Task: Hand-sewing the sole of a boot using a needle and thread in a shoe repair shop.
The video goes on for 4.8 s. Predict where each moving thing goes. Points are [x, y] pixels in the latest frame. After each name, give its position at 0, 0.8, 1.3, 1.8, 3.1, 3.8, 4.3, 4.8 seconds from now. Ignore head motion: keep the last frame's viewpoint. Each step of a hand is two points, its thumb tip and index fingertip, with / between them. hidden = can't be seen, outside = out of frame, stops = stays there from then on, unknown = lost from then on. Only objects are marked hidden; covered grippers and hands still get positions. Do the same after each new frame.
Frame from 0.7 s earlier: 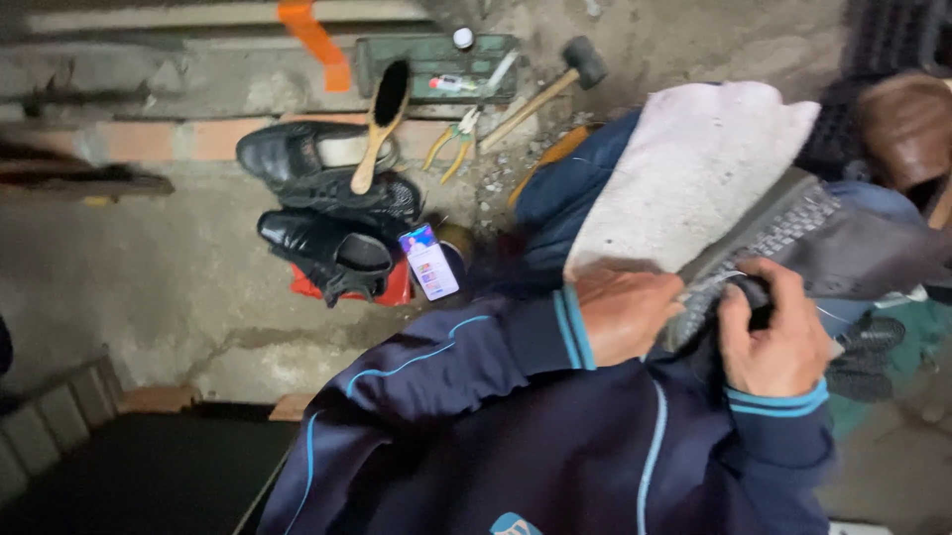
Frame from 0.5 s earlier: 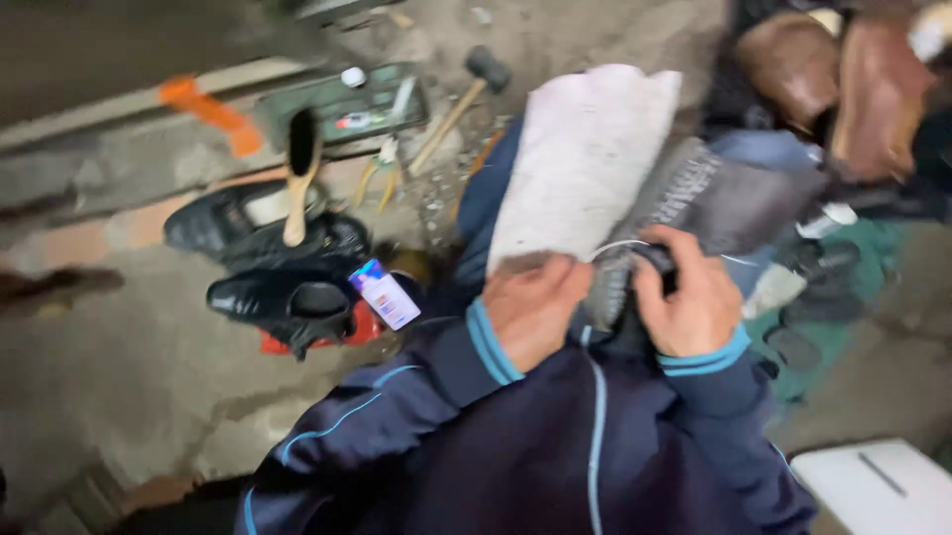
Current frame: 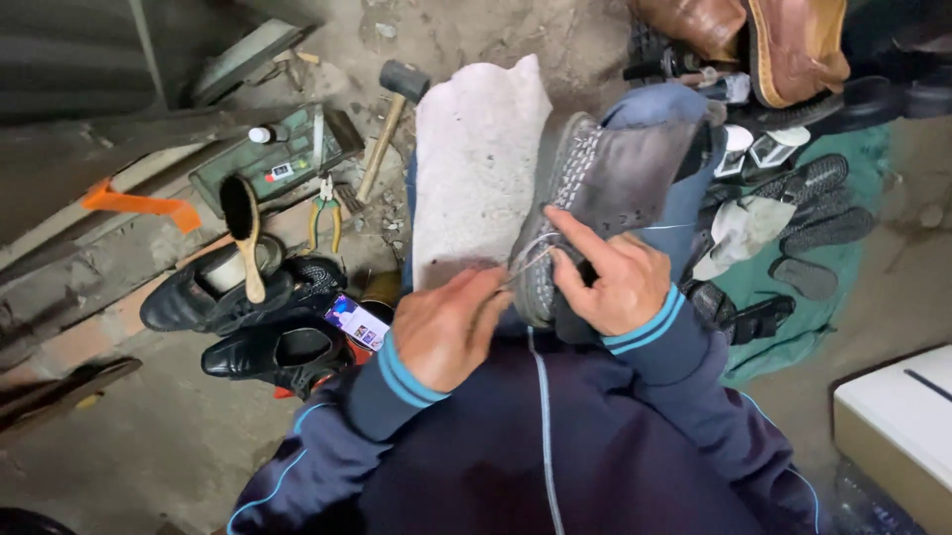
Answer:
dark gray leather boot: [598, 205] [609, 199] [606, 193] [614, 187] [603, 194] [594, 189] stops
wooden-handled sewing awl: [498, 288] [508, 289] [503, 291] hidden [468, 269] [509, 306] [471, 265] [502, 265]
white sewing thread: [535, 247] [550, 243] [547, 239] [520, 290] [554, 225] [544, 227] [535, 231] [554, 230]
left hand: [508, 295]/[507, 278] [510, 293]/[515, 286] [517, 295]/[513, 270] [457, 349]/[460, 317] [506, 255]/[509, 245] [533, 283]/[498, 324] [485, 255]/[464, 261] [512, 249]/[515, 248]
right hand: [561, 256]/[552, 218] [588, 227]/[562, 195] [582, 228]/[571, 193] [601, 215]/[593, 181] [615, 235]/[623, 216] [579, 205]/[600, 253] [615, 251]/[617, 237] [653, 241]/[659, 222]

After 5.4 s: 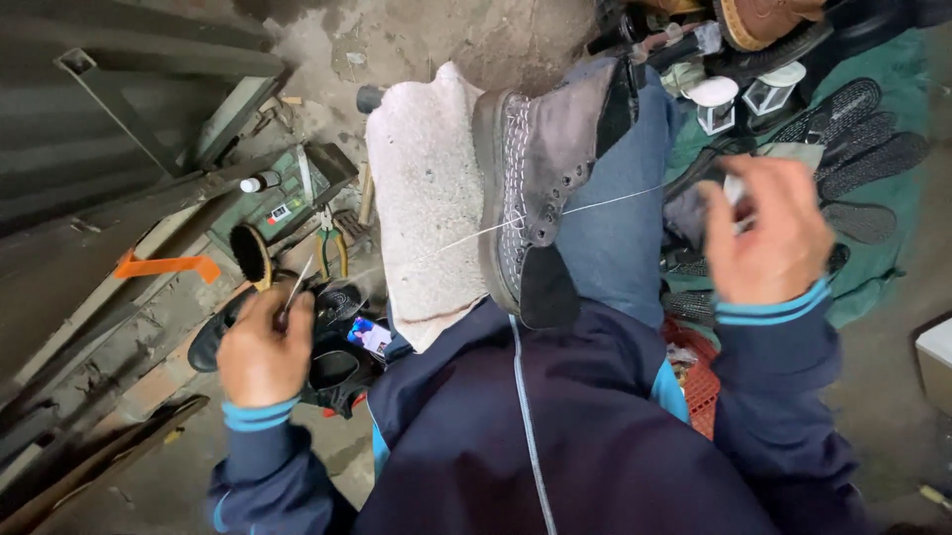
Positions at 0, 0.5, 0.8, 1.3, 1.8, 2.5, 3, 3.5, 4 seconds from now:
dark gray leather boot: [541, 186] [542, 185] [542, 181] [538, 181] [547, 212] [581, 326] [565, 345] [514, 331] [489, 222]
wooden-handled sewing awl: [289, 302] [469, 272] [484, 269] [473, 272] [473, 304] [434, 410] [407, 428] [376, 435] hidden
white sewing thread: [558, 213] [573, 230] [568, 232] [562, 230] [554, 259] [514, 388] [492, 411] [444, 400] hidden
left hand: [307, 299]/[298, 299] [482, 262]/[494, 244] [488, 258]/[510, 234] [489, 251]/[507, 225] [506, 300]/[472, 237] [474, 402]/[459, 356] [444, 417]/[433, 381] [405, 414]/[392, 389] [412, 259]/[420, 240]
right hand: [713, 181]/[722, 166] [601, 241]/[604, 243] [650, 207]/[638, 224] [546, 310]/[571, 257] [613, 290]/[598, 291] [736, 370]/[724, 365] [699, 427]/[689, 425] [623, 401]/[618, 399] [547, 188]/[545, 182]

